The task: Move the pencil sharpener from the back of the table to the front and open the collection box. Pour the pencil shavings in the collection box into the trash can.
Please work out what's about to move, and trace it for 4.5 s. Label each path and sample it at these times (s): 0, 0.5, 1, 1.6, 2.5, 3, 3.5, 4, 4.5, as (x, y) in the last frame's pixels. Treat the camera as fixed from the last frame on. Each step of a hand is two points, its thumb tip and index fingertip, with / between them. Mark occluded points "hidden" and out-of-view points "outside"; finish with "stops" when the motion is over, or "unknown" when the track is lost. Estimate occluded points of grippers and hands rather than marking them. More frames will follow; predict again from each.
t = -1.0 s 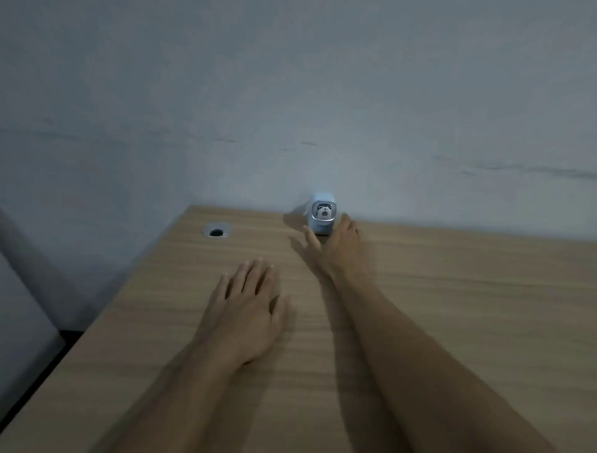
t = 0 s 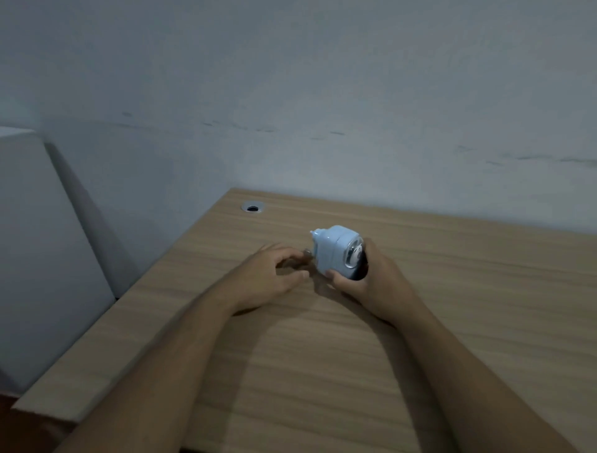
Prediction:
light blue pencil sharpener: (339, 252) (336, 283) (338, 286) (332, 300) stops
translucent blue collection box: hidden hidden (306, 295) (273, 301) outside outside outside outside outside
left hand: (307, 277)/(308, 261) (314, 304)/(323, 278) (295, 307)/(304, 278) (255, 322)/(259, 278) outside outside outside outside outside
right hand: (329, 277)/(344, 252) (333, 311)/(332, 261) (338, 314)/(332, 266) (346, 295)/(366, 241) outside outside outside outside outside

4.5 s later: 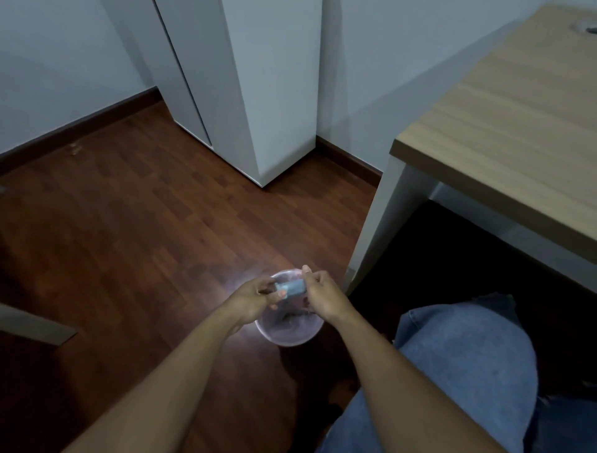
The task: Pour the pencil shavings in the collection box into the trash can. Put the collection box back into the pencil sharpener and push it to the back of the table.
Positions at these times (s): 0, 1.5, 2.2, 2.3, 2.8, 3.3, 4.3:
translucent blue collection box: (291, 287) (551, 56) outside outside outside outside hidden
left hand: (283, 292)/(283, 286) (526, 67)/(539, 19) outside outside outside outside outside
right hand: (303, 262)/(303, 284) outside outside outside outside outside outside

